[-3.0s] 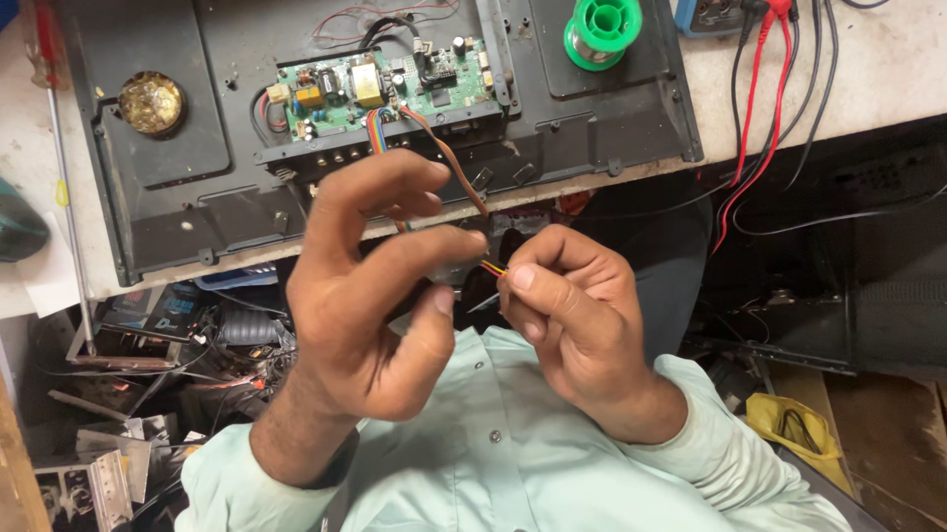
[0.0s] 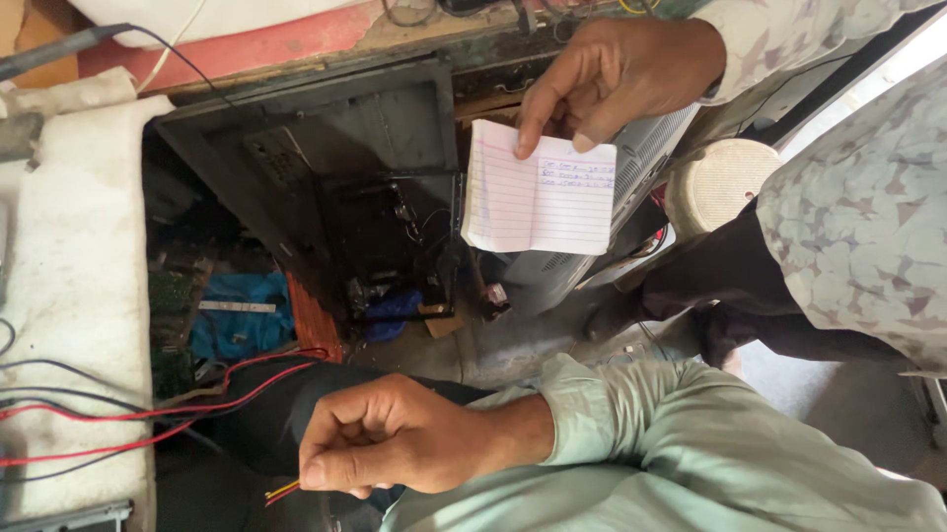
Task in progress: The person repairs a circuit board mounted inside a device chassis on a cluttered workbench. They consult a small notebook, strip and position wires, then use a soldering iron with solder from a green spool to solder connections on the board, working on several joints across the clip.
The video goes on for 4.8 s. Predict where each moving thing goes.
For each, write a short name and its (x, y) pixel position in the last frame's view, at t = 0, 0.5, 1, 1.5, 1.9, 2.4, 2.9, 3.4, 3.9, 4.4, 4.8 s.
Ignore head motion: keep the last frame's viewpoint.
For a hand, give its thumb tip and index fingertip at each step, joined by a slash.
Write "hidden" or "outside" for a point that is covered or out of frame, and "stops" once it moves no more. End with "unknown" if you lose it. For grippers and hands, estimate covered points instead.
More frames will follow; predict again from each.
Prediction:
red, yellow and black wire bundle: (284, 489) (287, 489) (373, 358) (445, 250) (411, 300) (407, 304) (383, 328) (376, 333) (371, 329) (369, 346) (373, 337)
small pocket notebook: (539, 192) (539, 192) (557, 201) (418, 287) (404, 371) (412, 382) (429, 388) (429, 392) (418, 406) (422, 407) (427, 408)
soldering iron with green grip: (33, 59) (33, 59) (386, 257) (242, 412) outside outside outside outside outside stops
right hand: (321, 475)/(327, 486) (328, 472)/(320, 480) (423, 331)/(402, 335) (468, 273)/(434, 267) (427, 312)/(418, 328) (418, 319)/(416, 331) (393, 344)/(398, 357) (388, 346)/(386, 354) (388, 343)/(386, 352) (386, 362)/(385, 374) (387, 353)/(386, 367)

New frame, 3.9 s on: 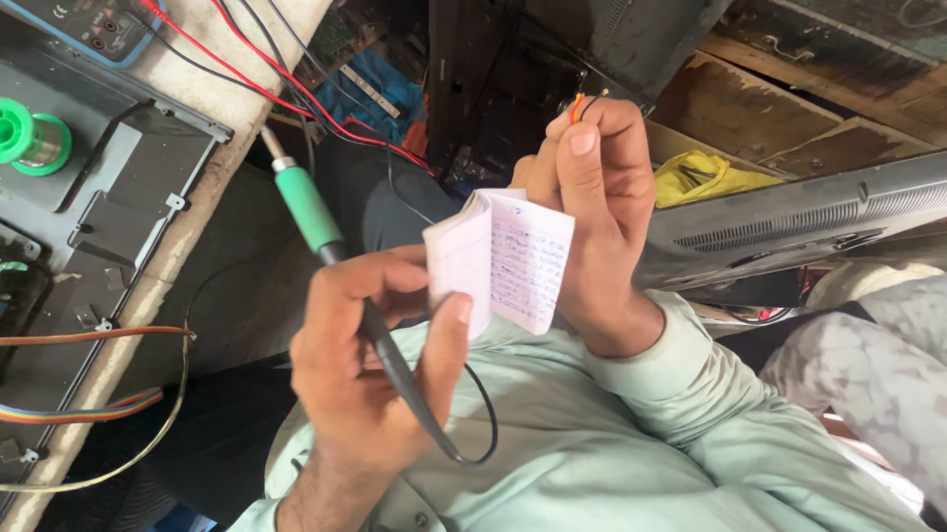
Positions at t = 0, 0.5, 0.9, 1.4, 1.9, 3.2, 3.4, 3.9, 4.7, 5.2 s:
red, yellow and black wire bundle: (577, 109) (570, 119) (578, 116) (585, 107) (574, 108) (580, 100) (576, 109) (569, 153) (531, 148) hidden
small pocket notebook: (499, 262) (501, 264) (504, 269) (497, 261) (487, 252) (490, 262) (492, 263) (471, 265) (430, 227) (439, 223)
soldering iron with green grip: (330, 251) (328, 256) (331, 253) (299, 253) (330, 295) (322, 296) (321, 293) (294, 283) (260, 317) (273, 321)
left hand: (459, 304)/(405, 274) (500, 305)/(411, 279) (513, 325)/(412, 282) (460, 298)/(384, 280) (437, 293)/(442, 251) (455, 294)/(424, 301) (455, 296)/(423, 297) (425, 280)/(392, 293) (390, 259)/(365, 274) (404, 260)/(376, 270)
right hand: (581, 137)/(567, 148) (574, 147)/(556, 164) (578, 141)/(559, 161) (588, 133)/(562, 150) (580, 137)/(557, 157) (586, 123)/(559, 152) (585, 135)/(559, 161) (582, 216)/(564, 150) (501, 228)/(531, 203) (497, 229)/(478, 203)

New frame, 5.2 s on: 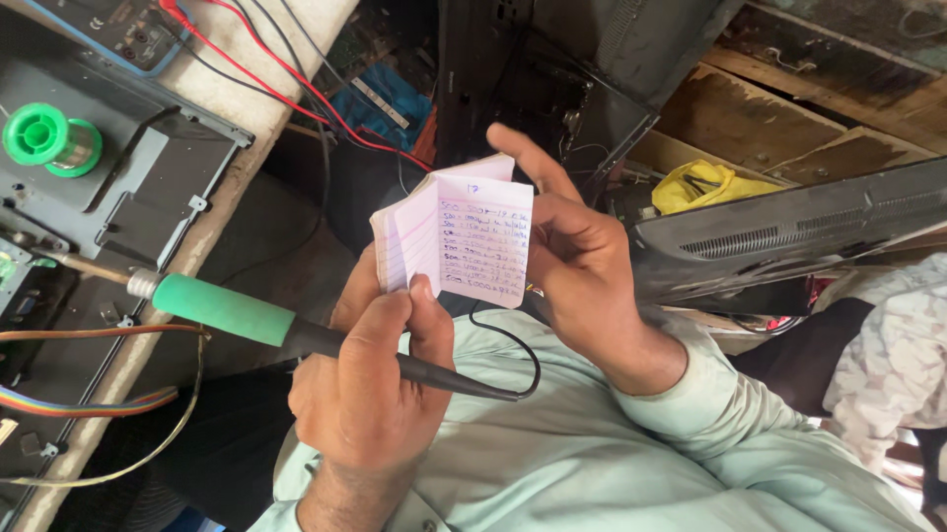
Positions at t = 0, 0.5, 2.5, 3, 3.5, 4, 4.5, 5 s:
red, yellow and black wire bundle: hidden hidden hidden hidden hidden (179, 308) outside outside
small pocket notebook: (451, 236) (451, 222) (479, 156) (498, 156) (447, 48) outside outside hidden
soldering iron with green grip: (296, 332) (293, 315) hidden hidden (351, 242) (73, 455) outside outside
left hand: (420, 276)/(395, 286) (422, 257)/(400, 272) unknown
right hand: (508, 245)/(490, 221) (571, 217)/(541, 199) (519, 177)/(492, 166) (537, 185)/(492, 180) (536, 100)/(481, 114) unknown

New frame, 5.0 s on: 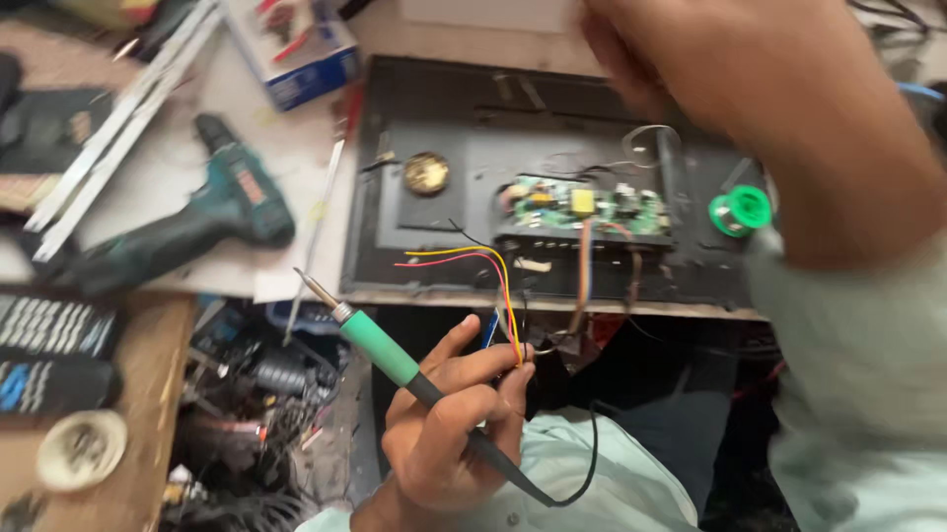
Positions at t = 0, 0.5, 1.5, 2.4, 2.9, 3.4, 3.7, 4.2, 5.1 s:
red, yellow and black wire bundle: (505, 288) (790, 378) (722, 291) (797, 298) (769, 274) (775, 273) (779, 276) (810, 249) (792, 228)
soldering iron with green grip: (419, 384) (668, 392) (639, 241) (543, 224) (528, 215) (528, 252) (589, 238) (718, 188) (706, 168)
black TV chassis with circuit board: (570, 189) (570, 189) (570, 189) (570, 189) (556, 202) (549, 222) (551, 208) stops
left hand: (527, 368)/(497, 399) (749, 418)/(730, 439) (719, 286)/(691, 292) (590, 245)/(588, 245) (577, 246)/(575, 239) (581, 267)/(571, 262) (664, 300)/(625, 258) (717, 195)/(714, 170) (710, 169)/(698, 157)
right hand: (672, 49)/(658, 109) (824, 309)/(767, 312) (740, 307)/(705, 302) (769, 319)/(768, 306) (740, 285)/(739, 277) (742, 283)/(742, 277) (747, 288)/(747, 280) (778, 257)/(787, 243) (760, 237)/(780, 219)

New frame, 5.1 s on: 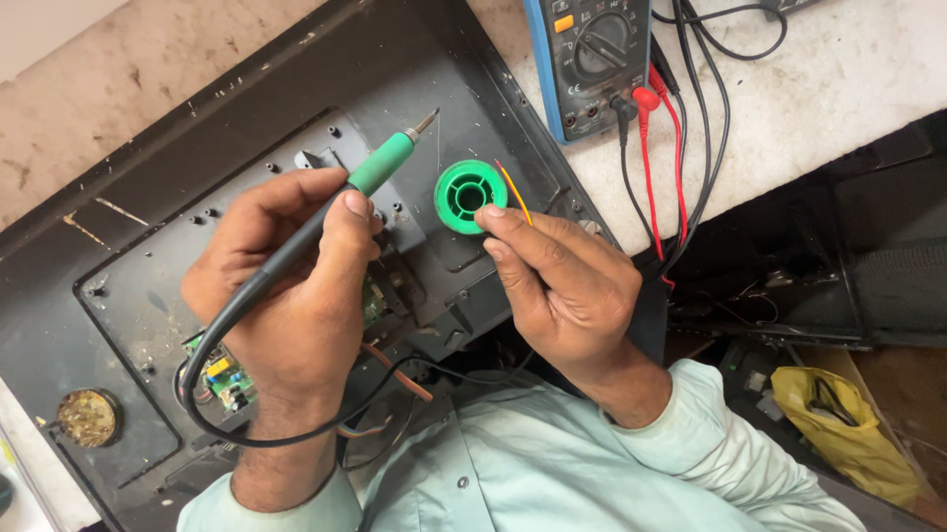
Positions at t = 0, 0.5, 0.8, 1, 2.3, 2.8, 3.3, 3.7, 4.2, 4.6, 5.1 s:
red, yellow and black wire bundle: (522, 207) (522, 206) (524, 206) (525, 206) (431, 292) (438, 275) (399, 290) (406, 375) (481, 426) (492, 405) (398, 294)
soldering iron with green grip: (351, 191) (349, 193) (348, 191) (327, 198) (231, 429) (234, 426) (226, 423) (235, 375) (306, 417) outside (225, 429)
left hand: (350, 197)/(333, 178) (347, 196)/(330, 181) (348, 191)/(331, 177) (323, 199)/(301, 181) (252, 430)/(198, 412) (256, 428)/(200, 405) (254, 420)/(187, 394) (319, 409)/(256, 410) (384, 456)/(316, 472) (274, 477)/(148, 489) (241, 444)/(239, 405)
right hand: (488, 239)/(494, 210) (489, 239)/(495, 210) (490, 235)/(493, 207) (498, 232)/(500, 209) (403, 315)/(398, 297) (422, 314)/(417, 303) (369, 310)/(355, 293) (402, 372)/(370, 361) (444, 441)/(442, 422) (407, 415)/(415, 410) (359, 321)/(364, 307)

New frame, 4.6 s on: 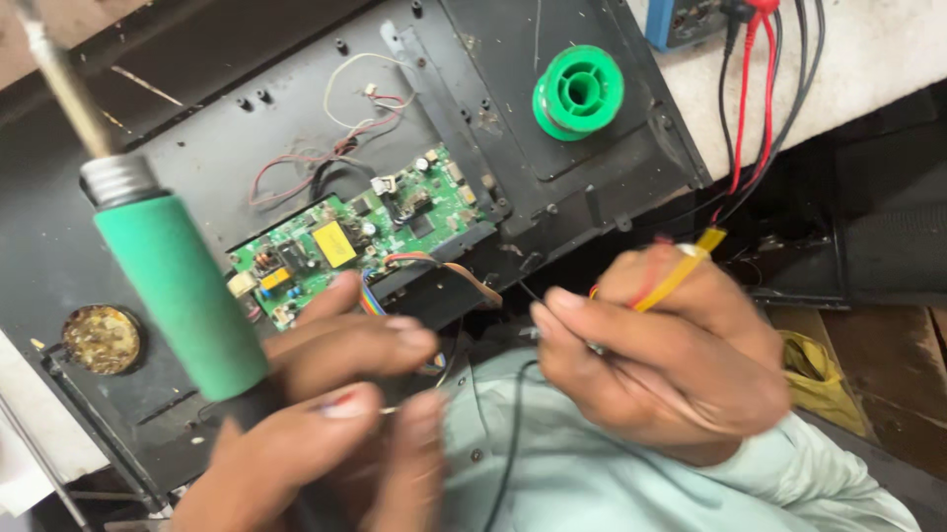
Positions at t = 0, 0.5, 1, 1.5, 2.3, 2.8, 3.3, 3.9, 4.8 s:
red, yellow and black wire bundle: (663, 287) (511, 189) (502, 181) (502, 178) (501, 176) (501, 173) (502, 173) (503, 172) (574, 170)
soldering iron with green grip: (244, 399) (316, 332) (323, 255) (338, 225) (343, 218) (346, 221) (341, 226) (326, 235) (448, 69)
left hand: (447, 353)/(355, 337) (331, 351)/(334, 304) (309, 270)/(278, 247) (331, 233)/(308, 216) (340, 220)/(318, 204) (346, 221)/(323, 198) (337, 232)/(308, 209) (320, 237)/(291, 223) (447, 101)/(427, 54)
right hand: (541, 311)/(572, 295) (457, 222)/(472, 202) (454, 217)/(470, 200) (453, 216)/(470, 202) (454, 215)/(472, 201) (457, 210)/(472, 197) (454, 211)/(473, 200) (456, 211)/(475, 200) (545, 198)/(544, 166)

